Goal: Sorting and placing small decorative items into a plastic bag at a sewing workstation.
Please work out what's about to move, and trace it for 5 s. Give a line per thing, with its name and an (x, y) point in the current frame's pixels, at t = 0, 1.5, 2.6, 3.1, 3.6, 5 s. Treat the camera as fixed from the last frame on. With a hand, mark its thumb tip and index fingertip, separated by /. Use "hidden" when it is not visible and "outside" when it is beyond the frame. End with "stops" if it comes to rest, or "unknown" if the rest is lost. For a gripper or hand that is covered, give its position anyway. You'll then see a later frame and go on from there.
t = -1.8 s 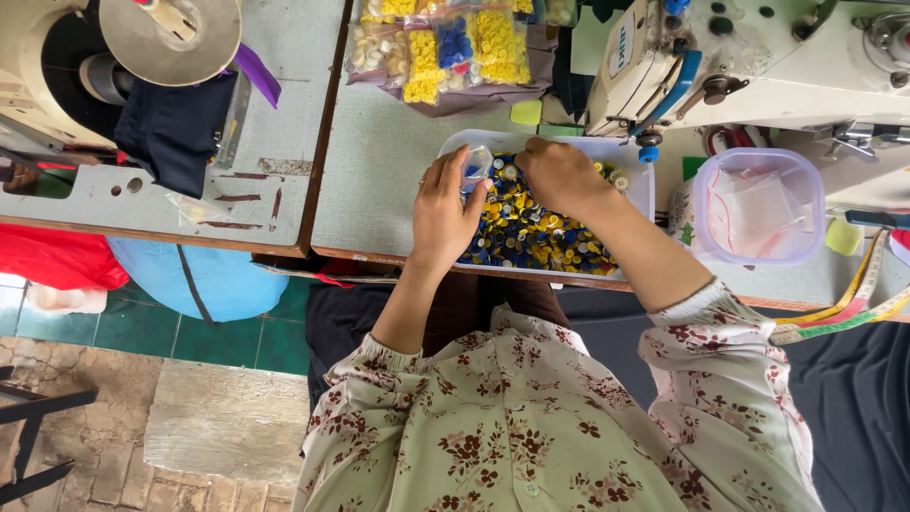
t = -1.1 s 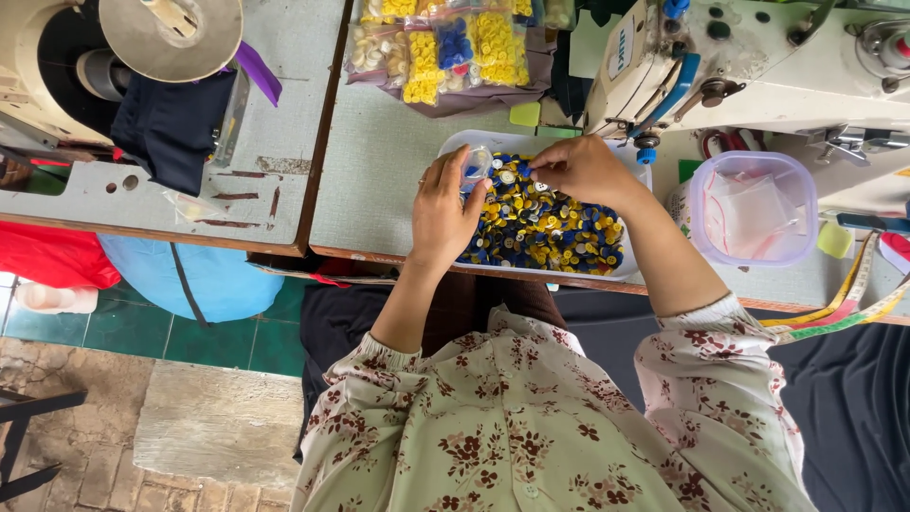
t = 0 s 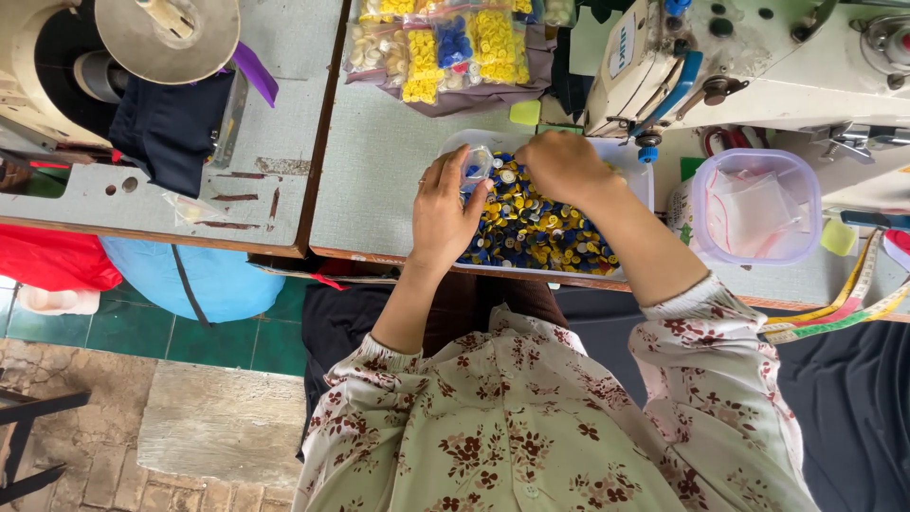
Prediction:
right hand: (532, 168)/(527, 169) (528, 176)/(528, 174) (526, 168)/(514, 175) (534, 184)/(529, 185) (529, 172)/(521, 179) (547, 182)/(552, 181)

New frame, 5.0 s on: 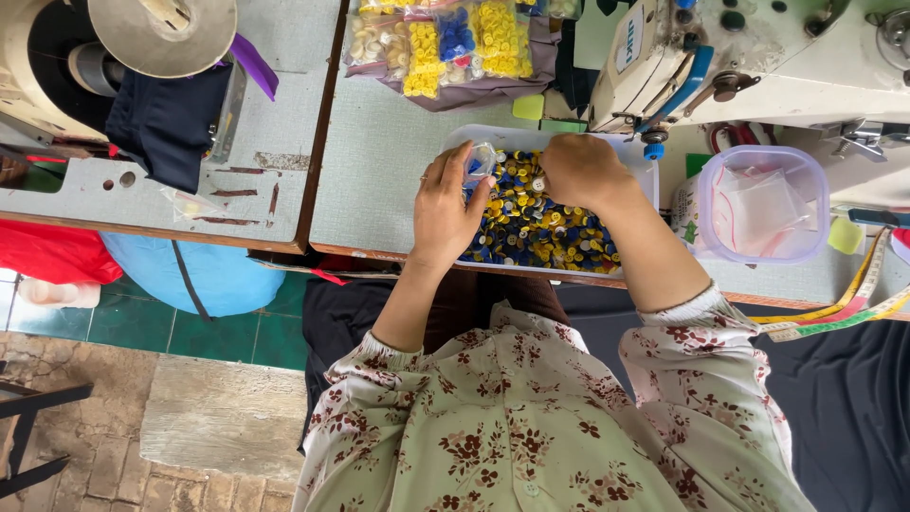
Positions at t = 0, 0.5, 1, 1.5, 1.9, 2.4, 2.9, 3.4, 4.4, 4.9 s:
small blue button: hidden hidden hidden hidden hidden (518, 177) (499, 142) hidden hidden hidden
right hand: (550, 177)/(555, 177) (522, 183)/(514, 177) (494, 152)/(483, 151) (508, 151)/(496, 151) (500, 180)/(496, 175) (521, 174)/(510, 170) (503, 137)/(491, 132) (508, 141)/(497, 135) (523, 191)/(520, 187) (524, 192)/(524, 189)

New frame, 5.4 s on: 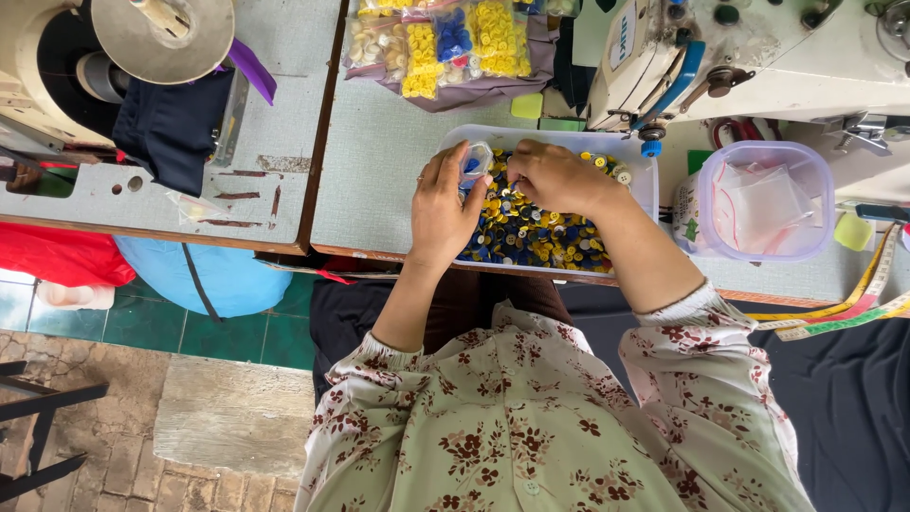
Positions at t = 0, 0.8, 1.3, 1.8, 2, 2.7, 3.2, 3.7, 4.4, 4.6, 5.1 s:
right hand: (516, 186)/(516, 181) (511, 176)/(503, 176) (496, 163)/(481, 171) (491, 258)/(466, 255) (498, 242)/(478, 250) (557, 214)/(540, 189) (517, 175)/(509, 178) (533, 180)/(516, 184) (520, 219)/(504, 210) (510, 218)/(495, 212) (513, 224)/(502, 222)

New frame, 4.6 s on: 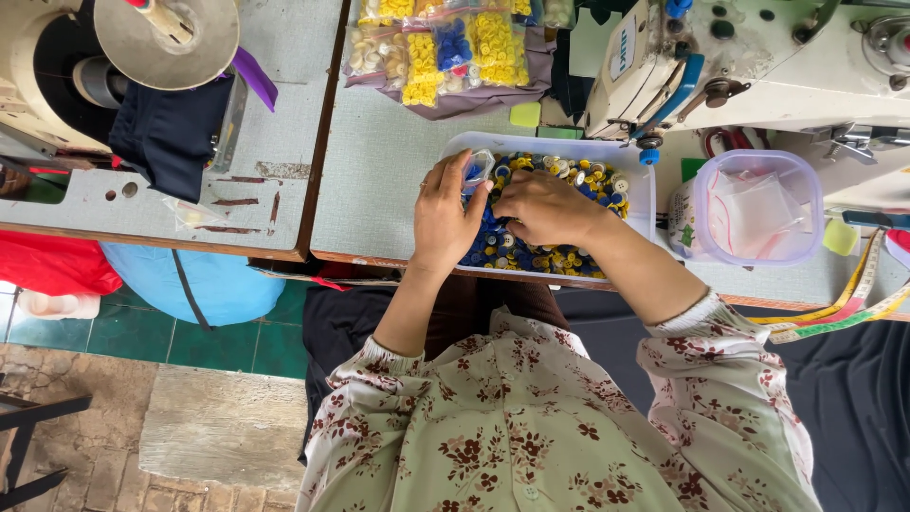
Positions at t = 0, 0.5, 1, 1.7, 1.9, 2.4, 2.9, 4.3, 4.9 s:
right hand: (509, 223)/(494, 216) (512, 228)/(501, 226) (512, 181)/(500, 177) (512, 181)/(501, 183) (492, 229)/(485, 206) (498, 205)/(492, 206) (490, 160)/(482, 155) (503, 214)/(489, 205) (520, 211)/(508, 197)

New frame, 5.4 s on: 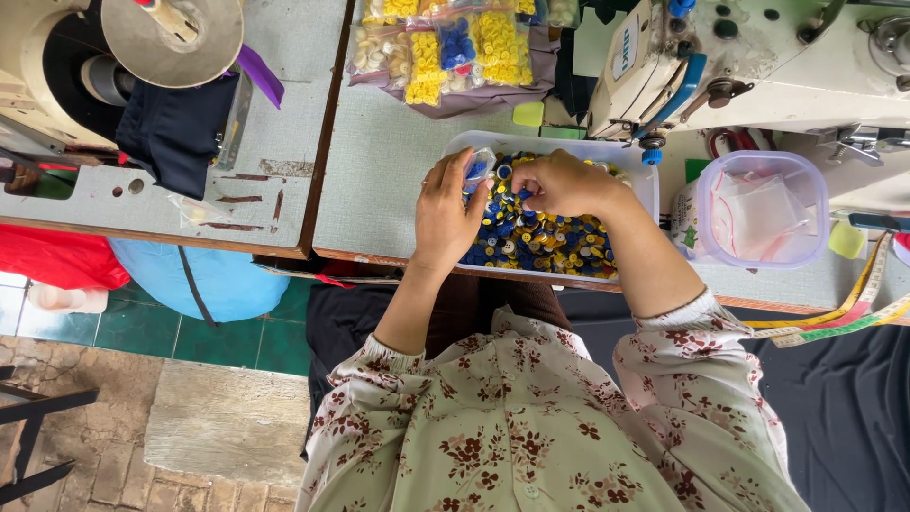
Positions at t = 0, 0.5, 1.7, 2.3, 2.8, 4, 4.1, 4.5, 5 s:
left hand: (490, 181)/(473, 151) (488, 184)/(472, 152) (481, 175)/(458, 138) (491, 183)/(472, 149) stops
right hand: (525, 206)/(513, 190) (493, 168)/(476, 164) (511, 202)/(503, 197) (496, 154)/(485, 148) (506, 208)/(495, 207) (495, 159)/(480, 159) (492, 158)/(477, 156) (529, 213)/(525, 207) (536, 177)/(534, 178)

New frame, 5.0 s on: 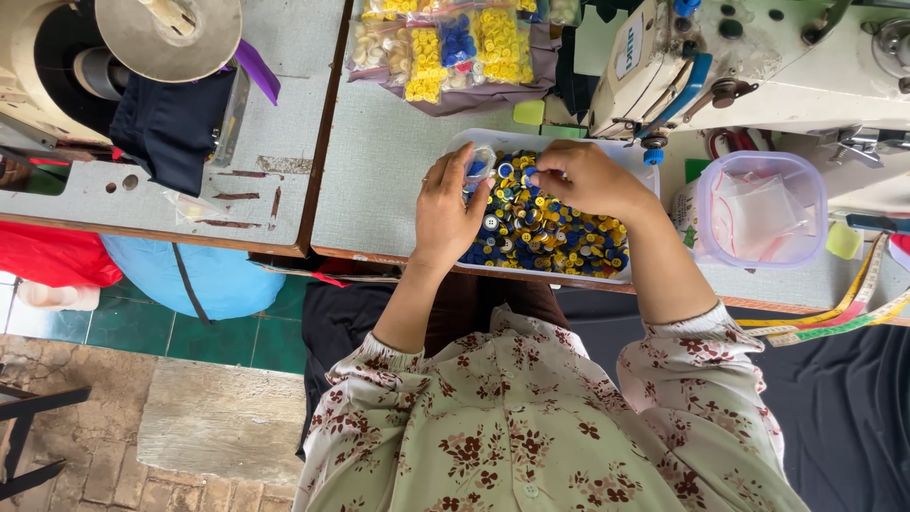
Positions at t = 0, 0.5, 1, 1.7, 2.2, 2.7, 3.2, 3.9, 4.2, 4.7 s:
right hand: (537, 176)/(534, 177) (500, 160)/(495, 159) (537, 195)/(547, 177) (549, 178)/(541, 183) (545, 179)/(544, 182) (543, 192)/(542, 183) (519, 158)/(516, 163) (507, 174)/(503, 163) (509, 174)/(503, 170) (520, 164)/(505, 159)

